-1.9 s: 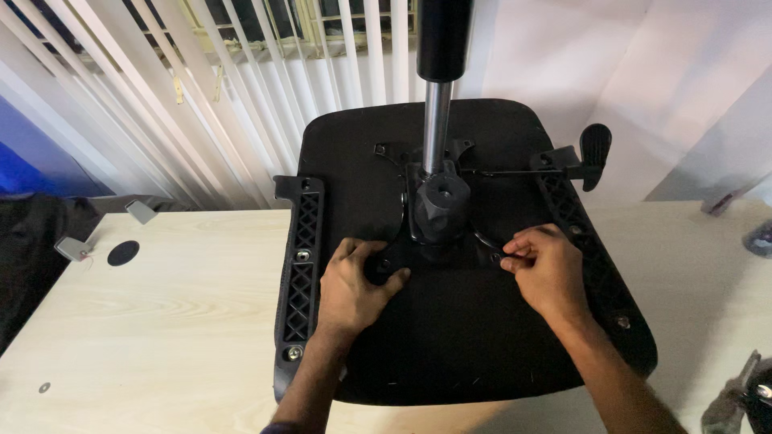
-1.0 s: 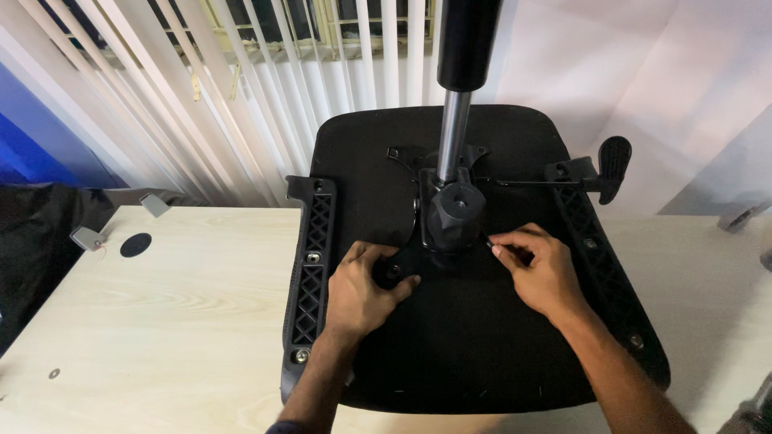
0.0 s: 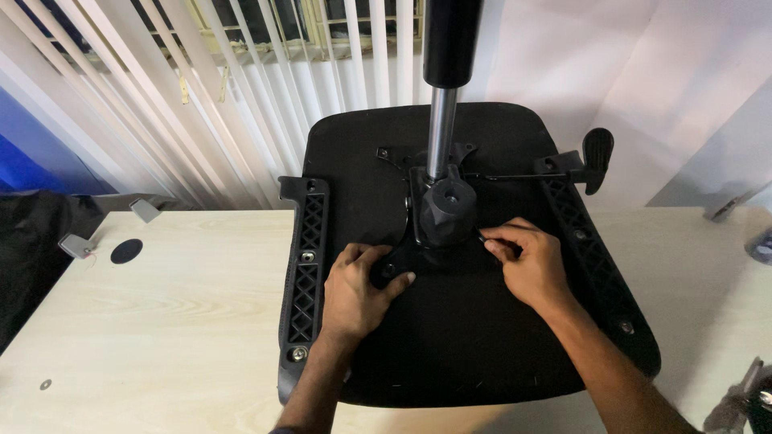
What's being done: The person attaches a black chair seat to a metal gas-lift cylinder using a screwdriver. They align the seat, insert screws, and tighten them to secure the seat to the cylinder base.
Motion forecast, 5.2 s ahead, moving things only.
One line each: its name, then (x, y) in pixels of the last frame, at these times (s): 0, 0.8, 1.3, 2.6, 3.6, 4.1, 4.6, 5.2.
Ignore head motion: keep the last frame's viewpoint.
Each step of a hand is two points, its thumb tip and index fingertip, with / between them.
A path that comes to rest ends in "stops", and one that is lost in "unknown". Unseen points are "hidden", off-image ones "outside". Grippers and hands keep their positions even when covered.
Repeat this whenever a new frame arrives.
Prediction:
left hand: (409, 279)/(385, 253) (409, 277)/(385, 252) (410, 278)/(386, 252) (410, 278)/(384, 251) (404, 283)/(384, 255) (404, 282)/(385, 254) (420, 279)/(383, 248) (472, 248)/(429, 198)
right hand: (486, 244)/(481, 233) (485, 245)/(480, 234) (484, 241)/(479, 232) (512, 271)/(511, 263) (512, 278)/(514, 269) (510, 276)/(513, 267) (508, 262)/(514, 250) (482, 181)/(471, 187)

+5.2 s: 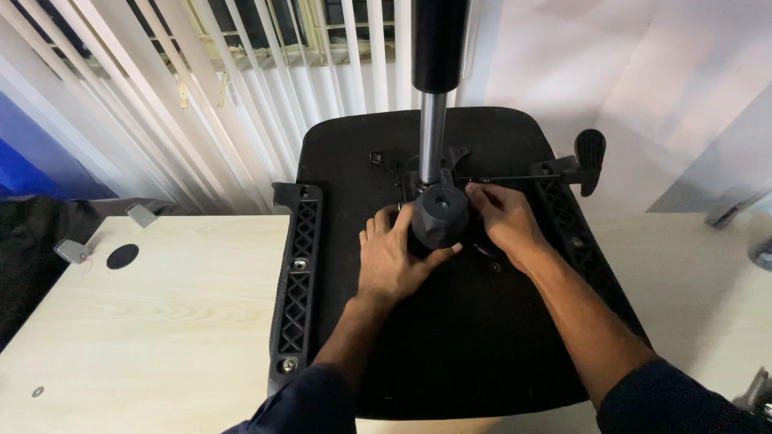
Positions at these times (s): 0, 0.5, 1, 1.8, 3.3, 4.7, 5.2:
black seat mounting plate with gas-lift cylinder: (437, 205) (435, 206) (437, 206) (435, 204) (451, 221) stops
left hand: (458, 254)/(416, 204) (456, 255)/(415, 213) (457, 255)/(419, 209) (456, 253)/(418, 209) (399, 301)/(372, 262) (437, 284)/(399, 265) (593, 280)/(572, 274)
right hand: (469, 187)/(459, 192) (452, 184)/(452, 204) (454, 184)/(452, 203) (455, 183)/(454, 194) (533, 302)/(524, 279) outside outside

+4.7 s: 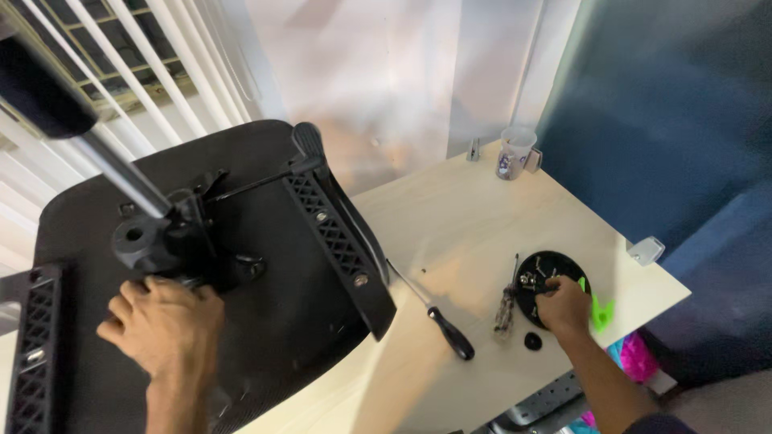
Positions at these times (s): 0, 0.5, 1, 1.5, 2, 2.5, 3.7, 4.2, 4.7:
left hand: (202, 290)/(155, 287) (322, 238)/(307, 238) (441, 227)/(426, 218) (532, 310)/(526, 303) (544, 326)/(532, 312) (543, 325)/(534, 313) (495, 265)/(515, 275) (487, 257)/(524, 267) (501, 268)/(511, 269)
right hand: (542, 295)/(548, 284) (528, 297)/(535, 282) (573, 267)/(570, 262) (555, 293)/(562, 282) (547, 280)/(554, 265) (547, 274)/(553, 269) (530, 275)/(530, 273) (548, 262)/(556, 259) (530, 258)/(544, 258)

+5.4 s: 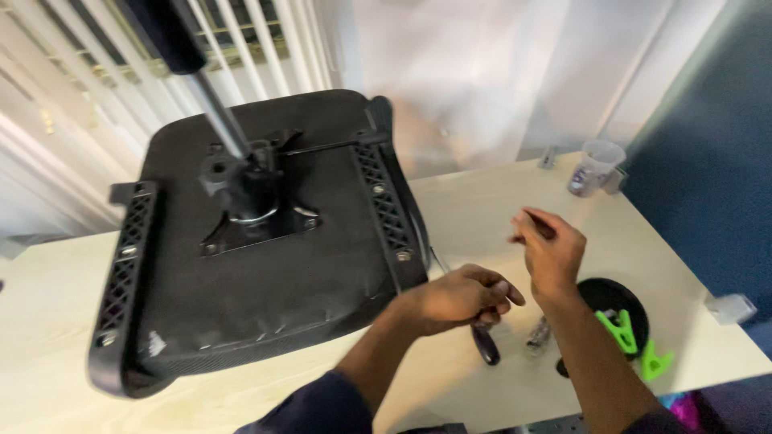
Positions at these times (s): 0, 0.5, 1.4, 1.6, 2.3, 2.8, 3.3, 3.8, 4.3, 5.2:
silver screw: (516, 224) (321, 207) (313, 209) (311, 210) (305, 211) stops
left hand: (507, 288)/(518, 307) (222, 218)/(243, 216) (182, 204)/(193, 202) (181, 204)/(194, 201) (197, 210)/(179, 192) (211, 224)/(182, 193) (151, 216)/(158, 209) (169, 210)/(176, 210) (189, 245)/(193, 229) (196, 247)/(204, 229)
right hand: (520, 216)/(523, 210) (317, 203)/(317, 192) (313, 213)/(316, 210) (309, 212)/(309, 211) (203, 220)/(205, 208) (182, 224)/(185, 212) (201, 223)/(194, 214) (204, 236)/(200, 229) (207, 225)/(199, 214) (203, 230)/(199, 222)

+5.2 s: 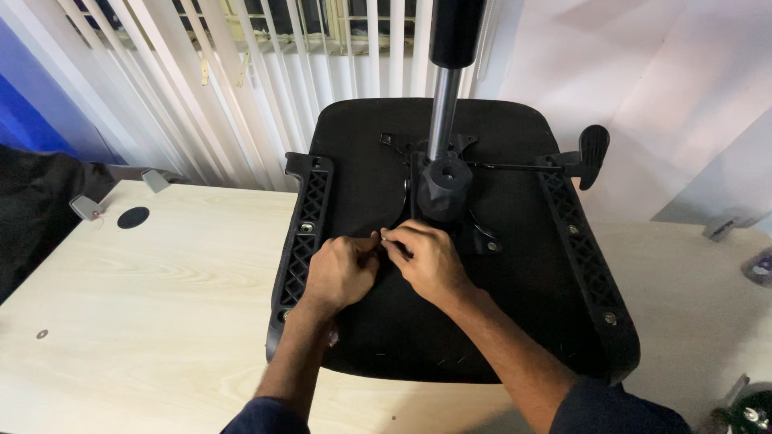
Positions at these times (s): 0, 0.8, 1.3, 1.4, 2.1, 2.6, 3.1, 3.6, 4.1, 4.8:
silver screw: hidden hidden hidden hidden hidden hidden hidden hidden (415, 229) (503, 174)
left hand: (373, 257)/(379, 239) (373, 250)/(375, 243) (368, 249)/(364, 244) (368, 252)/(357, 230) (368, 262)/(371, 238) (368, 258)/(367, 233) (370, 217)/(380, 221) (378, 202)/(393, 206) (388, 197)/(417, 215) (377, 199)/(383, 192)
right hand: (387, 243)/(384, 234) (381, 245)/(381, 244) (384, 251)/(382, 249) (386, 256)/(382, 252) (377, 246)/(386, 236) (384, 255)/(384, 252) (395, 272)/(390, 247) (408, 257)/(408, 246) (415, 237)/(422, 226) (504, 174)/(511, 160)

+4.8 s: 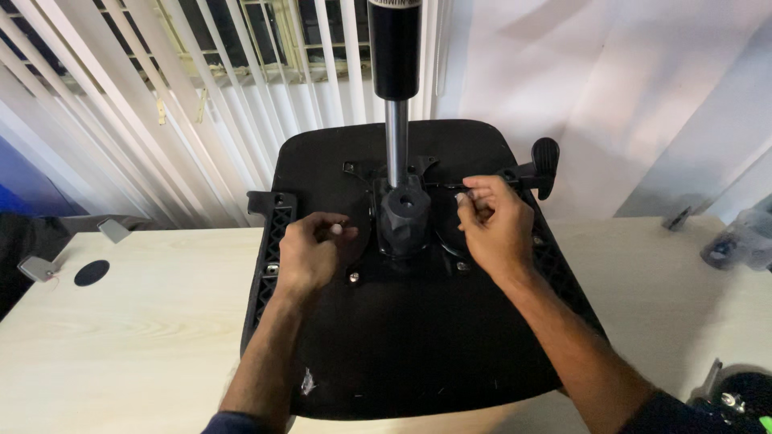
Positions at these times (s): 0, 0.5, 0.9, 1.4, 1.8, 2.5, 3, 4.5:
silver screw: (460, 197) (442, 161) (434, 153) (426, 163) hidden hidden hidden hidden
left hand: (339, 232)/(345, 224) (338, 188)/(342, 186) (338, 171)/(333, 161) (337, 165)/(335, 157) (345, 165)/(339, 163) (350, 159)/(345, 161) (349, 165)/(341, 163) (346, 171)/(335, 164)
right hand: (460, 197)/(466, 182) (443, 160)/(444, 152) (433, 156)/(431, 150) (429, 162)/(427, 160) (425, 161)/(428, 162) (426, 168)/(427, 169) (424, 166)/(428, 167) (440, 173)/(429, 165)

